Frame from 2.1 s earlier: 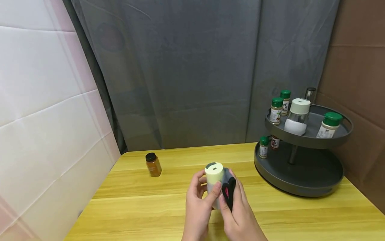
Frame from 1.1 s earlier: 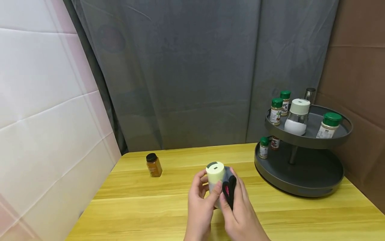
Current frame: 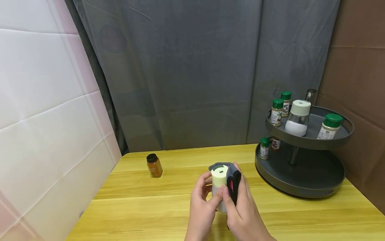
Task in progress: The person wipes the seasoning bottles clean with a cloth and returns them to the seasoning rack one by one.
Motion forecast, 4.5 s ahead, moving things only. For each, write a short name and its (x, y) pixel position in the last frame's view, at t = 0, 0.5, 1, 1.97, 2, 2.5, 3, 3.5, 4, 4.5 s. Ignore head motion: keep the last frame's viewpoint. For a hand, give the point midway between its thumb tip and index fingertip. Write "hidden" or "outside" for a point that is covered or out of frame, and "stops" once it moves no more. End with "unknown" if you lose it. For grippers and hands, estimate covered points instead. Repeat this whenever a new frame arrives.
white seasoning shaker with pale yellow cap: (220, 188) (220, 188) (221, 189) (218, 186) (218, 186) (220, 187) (213, 185) (213, 184) (215, 183) (217, 185)
dark gray cleaning cloth: (232, 179) (232, 179) (232, 178) (237, 206) stops
left hand: (213, 176) (212, 174) (213, 176) (208, 176) (210, 177) (211, 179) (205, 177) (206, 177) (210, 176) (210, 177)
right hand: (219, 172) (219, 172) (220, 171) (233, 178) stops

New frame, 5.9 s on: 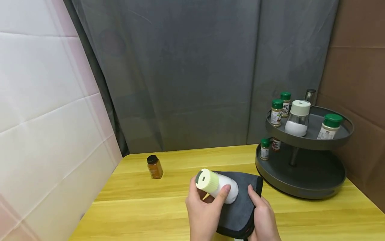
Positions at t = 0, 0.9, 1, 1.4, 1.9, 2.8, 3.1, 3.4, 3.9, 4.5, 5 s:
right hand: (235, 181) (233, 183) (233, 184) (232, 185) (230, 185) (230, 184) (231, 185) (234, 184) (231, 185) stops

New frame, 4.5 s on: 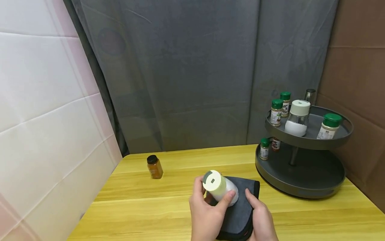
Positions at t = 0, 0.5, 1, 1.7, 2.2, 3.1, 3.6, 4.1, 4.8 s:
right hand: (228, 186) (230, 185) (232, 186) (231, 185) (234, 184) (235, 182) (235, 182) (235, 183) (232, 184)

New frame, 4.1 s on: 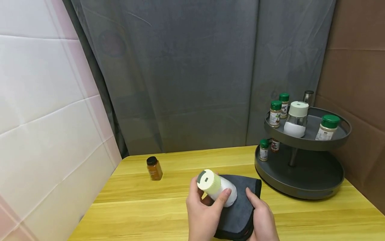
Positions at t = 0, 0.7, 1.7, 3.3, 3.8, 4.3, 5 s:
white seasoning shaker with pale yellow cap: (217, 187) (222, 189) (217, 189) (278, 161) (275, 164) stops
dark gray cleaning cloth: (238, 209) (240, 211) (239, 212) (313, 217) (296, 210) (279, 203) (270, 199)
left hand: (213, 180) (217, 182) (210, 179) (270, 155) (264, 153) (226, 157) (178, 174)
right hand: (234, 184) (232, 185) (234, 185) (320, 220) unknown

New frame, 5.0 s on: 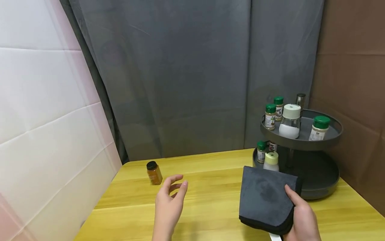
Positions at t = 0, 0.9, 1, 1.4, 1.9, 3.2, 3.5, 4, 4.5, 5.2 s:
dark gray cleaning cloth: (268, 199) (233, 168) (233, 168) (237, 171) (239, 173) (212, 163) (213, 163) (213, 163) (214, 164) (213, 167)
brown spice jar with black lid: (154, 173) (155, 169) (155, 169) (166, 167) (196, 169) (204, 174) (206, 177) (205, 179) stops
left hand: (177, 176) (146, 166) (145, 167) (159, 163) (189, 164) (199, 171) (202, 175) stops
right hand: (277, 179) (232, 151) (231, 151) (237, 154) (239, 155) (204, 170) (204, 169) (204, 170) (206, 173) (205, 176)

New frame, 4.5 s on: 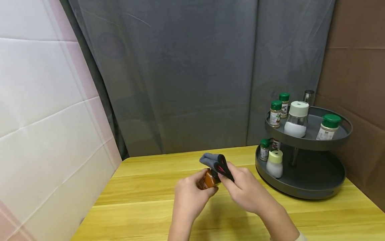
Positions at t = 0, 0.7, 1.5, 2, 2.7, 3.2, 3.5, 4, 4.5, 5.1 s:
dark gray cleaning cloth: (217, 164) (216, 167) (218, 168) (217, 168) (224, 181) (230, 186) (231, 185) (229, 184) (231, 180) (230, 172)
brown spice jar with black lid: (208, 179) (206, 179) (208, 182) (206, 182) (198, 171) (210, 173) (215, 174) (207, 170) (210, 172) (215, 173)
left hand: (204, 177) (204, 176) (207, 179) (206, 178) (191, 165) (205, 165) (209, 166) (203, 163) (208, 166) (211, 165)
right hand: (208, 173) (208, 176) (209, 177) (208, 177) (219, 165) (224, 166) (224, 166) (224, 166) (226, 164) (220, 161)

